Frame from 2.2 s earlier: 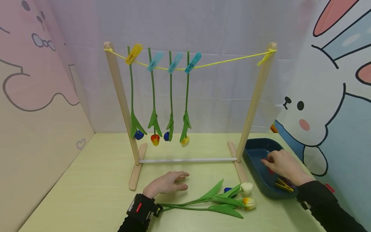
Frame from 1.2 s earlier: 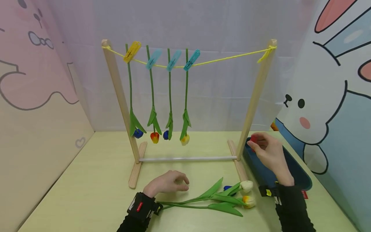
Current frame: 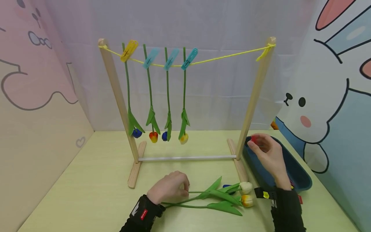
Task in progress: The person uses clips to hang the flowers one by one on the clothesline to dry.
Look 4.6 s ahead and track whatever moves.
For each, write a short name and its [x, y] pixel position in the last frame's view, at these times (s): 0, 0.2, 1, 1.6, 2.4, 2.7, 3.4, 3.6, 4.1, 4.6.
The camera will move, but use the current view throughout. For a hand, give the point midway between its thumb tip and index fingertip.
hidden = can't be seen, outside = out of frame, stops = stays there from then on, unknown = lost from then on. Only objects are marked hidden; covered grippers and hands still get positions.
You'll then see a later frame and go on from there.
white tulip: [209, 192] [209, 188] [204, 170] [201, 158] [199, 150] [198, 149] [191, 149] [190, 149] [183, 154] [182, 153]
red clothespin: [254, 140] [256, 139] [265, 140] [269, 141] [270, 141] [268, 141] [267, 141] [267, 141] [266, 141] [263, 141]
left hand: [187, 196] [187, 191] [184, 178] [179, 165] [176, 155] [174, 153] [170, 147] [167, 145] [162, 148] [161, 146]
right hand: [249, 140] [251, 140] [261, 137] [265, 137] [265, 137] [265, 137] [263, 137] [263, 137] stops

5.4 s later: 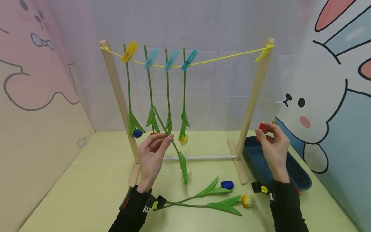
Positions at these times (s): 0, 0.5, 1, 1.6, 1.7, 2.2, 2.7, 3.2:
white tulip: [177, 150] [188, 137] [198, 121] [204, 102] [203, 101] stops
red clothespin: [261, 130] [254, 105] [239, 78] [220, 55] [218, 54] [210, 55] [206, 59] [206, 61]
left hand: [168, 138] [180, 128] [193, 113] [203, 91] [204, 89] stops
right hand: [258, 128] [255, 100] [244, 69] [226, 42] [224, 41] [216, 41] [211, 46] [209, 48]

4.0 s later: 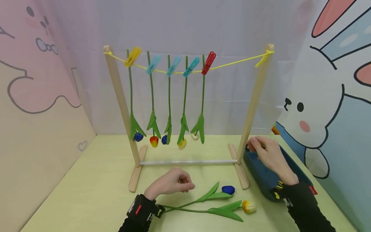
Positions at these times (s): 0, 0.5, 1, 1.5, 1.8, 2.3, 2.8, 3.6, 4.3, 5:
yellow clothespin: hidden [284, 188] [284, 188] [284, 188] [282, 187] [281, 179] [280, 170] [250, 155] [254, 152] [257, 148]
left hand: [191, 189] [189, 197] [189, 197] [189, 197] [189, 197] [190, 197] [189, 198] [188, 206] [189, 203] [189, 198]
right hand: [248, 142] [280, 160] [280, 178] [278, 185] [277, 185] [277, 184] [273, 165] [247, 147] [251, 147] [259, 139]

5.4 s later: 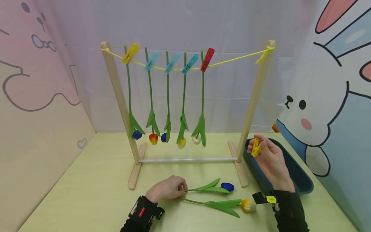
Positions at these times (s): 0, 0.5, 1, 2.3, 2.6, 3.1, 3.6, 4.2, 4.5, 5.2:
blue tulip: [194, 189] [194, 185] [192, 176] [191, 166] [183, 172] [187, 177] [189, 174] [178, 155] [180, 156] [192, 145]
yellow clothespin: [256, 148] [257, 148] [261, 148] [264, 144] [263, 145] [263, 145] [263, 144] [263, 144] [263, 142] [262, 130]
left hand: [186, 195] [186, 193] [185, 182] [182, 159] [177, 154] [181, 158] [182, 159] [172, 151] [173, 149] [191, 141]
right hand: [257, 140] [258, 140] [260, 140] [265, 137] [264, 137] [263, 137] [263, 138] [265, 136] [266, 135] [267, 124]

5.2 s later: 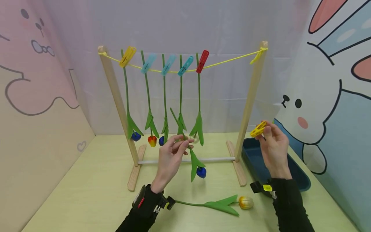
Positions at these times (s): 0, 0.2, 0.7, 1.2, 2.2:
blue tulip: [189, 146] [192, 143] [204, 131] [214, 114] [217, 96]
yellow clothespin: [259, 130] [258, 124] [255, 96] [248, 75] [227, 54]
left hand: [188, 141] [192, 139] [206, 128] [215, 110] [219, 90]
right hand: [263, 124] [262, 118] [259, 90] [252, 66] [231, 41]

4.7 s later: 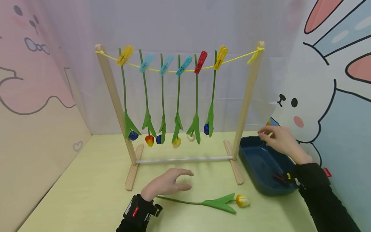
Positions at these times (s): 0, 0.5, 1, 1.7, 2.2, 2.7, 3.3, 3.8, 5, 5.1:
dark red clothespin: [281, 179] [281, 179] hidden hidden hidden hidden hidden hidden [245, 148] [245, 148]
left hand: [192, 181] [192, 196] [192, 197] unknown
right hand: [256, 134] [272, 167] [276, 171] [273, 172] [273, 175] [271, 176] [274, 175] [269, 164] [244, 141] [245, 141]

